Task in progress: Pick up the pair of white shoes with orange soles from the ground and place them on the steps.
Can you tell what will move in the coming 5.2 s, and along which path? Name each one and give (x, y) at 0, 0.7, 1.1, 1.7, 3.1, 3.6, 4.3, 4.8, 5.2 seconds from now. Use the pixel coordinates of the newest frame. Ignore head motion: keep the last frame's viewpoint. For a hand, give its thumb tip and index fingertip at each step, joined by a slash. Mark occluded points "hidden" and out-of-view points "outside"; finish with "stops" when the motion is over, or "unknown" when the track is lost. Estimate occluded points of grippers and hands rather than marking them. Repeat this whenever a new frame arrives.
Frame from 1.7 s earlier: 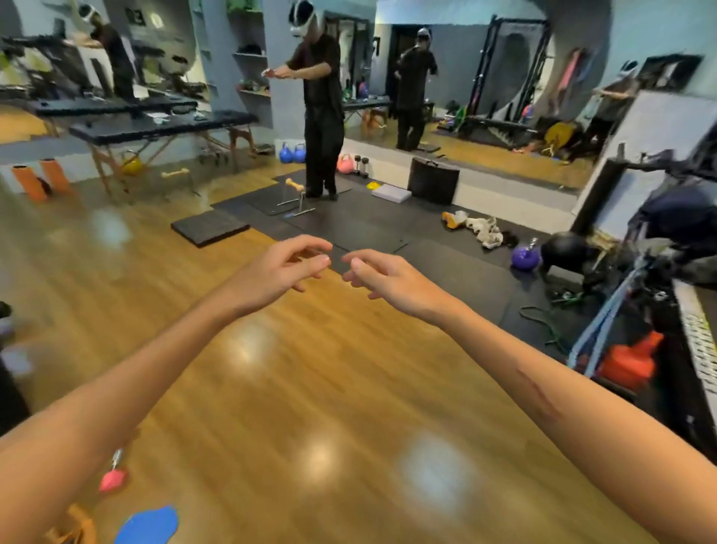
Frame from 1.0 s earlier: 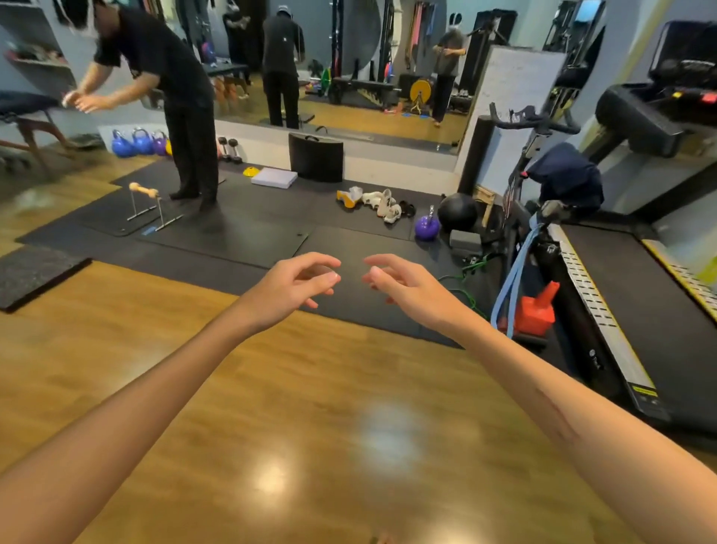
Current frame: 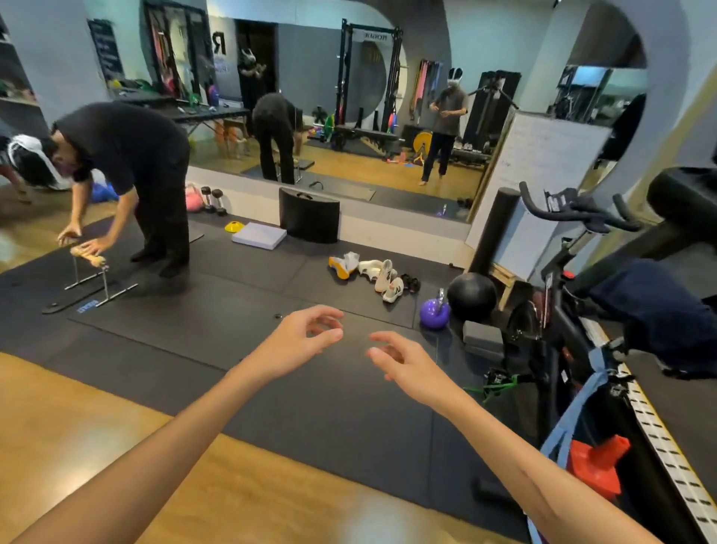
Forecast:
white sneaker with orange sole and dark stripe (left shoe): (384, 276) (384, 276) (384, 276) (384, 276) (379, 296) (378, 287) (381, 293) (383, 286) (401, 234)
white sneaker with orange sole and dark stripe (right shoe): (393, 290) (393, 290) (393, 290) (393, 290) (393, 290) (395, 291) (395, 290) (396, 286) (413, 239)
left hand: (343, 324)/(348, 311) (387, 228)/(390, 224) (374, 211)/(376, 209) (387, 197)/(385, 202) (360, 305)/(360, 303) (382, 280)/(387, 277) (378, 293)/(384, 286) (385, 276)/(386, 277) (409, 223)/(410, 224)
right hand: (371, 343)/(365, 331) (406, 240)/(404, 238) (386, 220)/(387, 220) (404, 231)/(408, 231) (387, 293)/(387, 290) (394, 291)/(395, 288) (390, 287)/(390, 288) (397, 282)/(395, 283) (414, 228)/(412, 230)

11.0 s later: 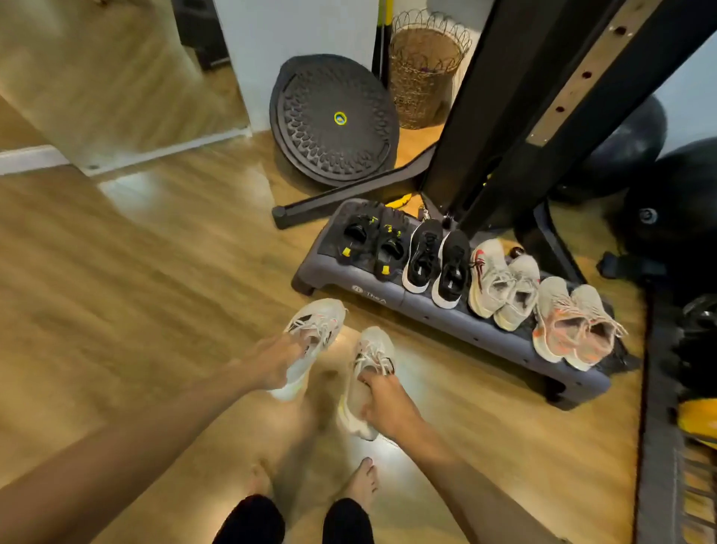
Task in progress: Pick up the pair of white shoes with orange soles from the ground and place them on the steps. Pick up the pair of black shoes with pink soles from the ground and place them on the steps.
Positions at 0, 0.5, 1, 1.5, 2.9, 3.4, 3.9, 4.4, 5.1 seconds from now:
white sneaker with orange sole and dark stripe (left shoe): (310, 340) (316, 345) (319, 346) (319, 316) hidden hidden hidden hidden hidden
white sneaker with orange sole and dark stripe (right shoe): (369, 376) (347, 352) (345, 357) (341, 327) hidden hidden hidden hidden hidden
left hand: (285, 383)/(291, 372) (295, 432)/(286, 434) (308, 362)/(310, 360) (362, 255)/(364, 240) unknown
right hand: (371, 402)/(358, 381) (345, 381)/(340, 363) (338, 380)/(335, 371) (367, 255)/(365, 244) unknown

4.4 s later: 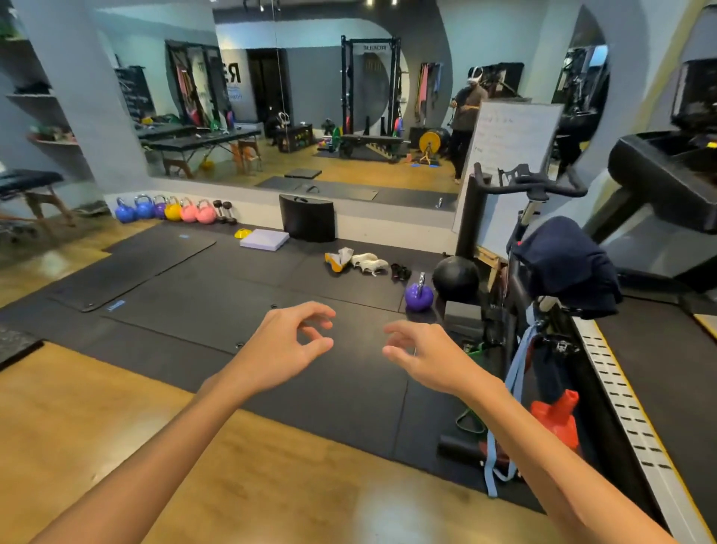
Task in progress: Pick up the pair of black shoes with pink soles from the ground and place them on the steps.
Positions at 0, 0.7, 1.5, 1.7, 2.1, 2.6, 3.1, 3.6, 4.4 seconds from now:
black slip-on shoe with pink sole (left shoe): (395, 270) (395, 270) (395, 270) (395, 270) (395, 270) (395, 270) (395, 270) (398, 261) (417, 149)
black slip-on shoe with pink sole (right shoe): (404, 273) (404, 273) (404, 273) (404, 273) (404, 273) (404, 273) (404, 273) (406, 264) (430, 156)
left hand: (331, 336)/(338, 316) (334, 216)/(338, 209) (374, 180)/(377, 175) (375, 177)/(377, 173) (384, 179)/(386, 178) (394, 222)/(393, 221) (394, 266)/(397, 264) (398, 255)/(401, 257) (424, 129)/(418, 131)
right hand: (383, 341)/(380, 323) (360, 228)/(363, 223) (393, 196)/(397, 192) (391, 196)/(397, 192) (395, 192)/(402, 190) (401, 230)/(405, 227) (401, 270)/(402, 265) (406, 260)/(404, 259) (430, 137)/(427, 137)

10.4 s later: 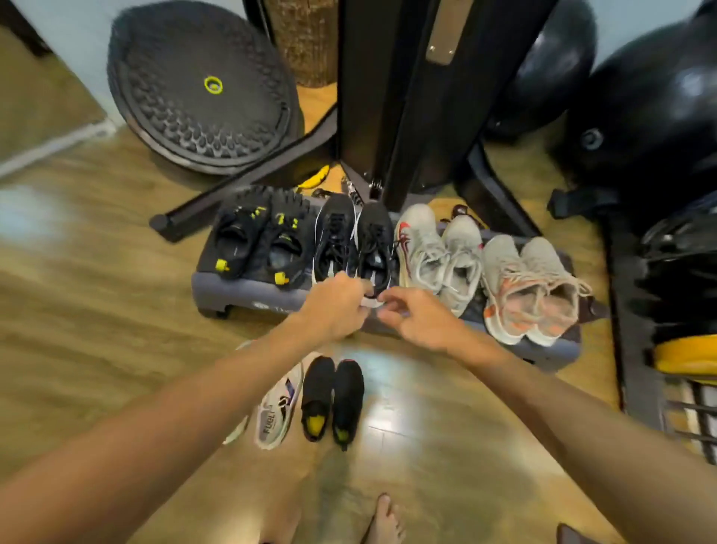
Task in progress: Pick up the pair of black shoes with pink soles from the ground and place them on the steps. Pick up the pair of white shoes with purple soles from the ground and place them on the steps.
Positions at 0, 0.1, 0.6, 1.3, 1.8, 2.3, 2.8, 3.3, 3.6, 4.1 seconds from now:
left hand: (370, 301)/(378, 281) (403, 231)/(422, 192) unknown
right hand: (384, 309)/(380, 297) (420, 231)/(416, 215) unknown

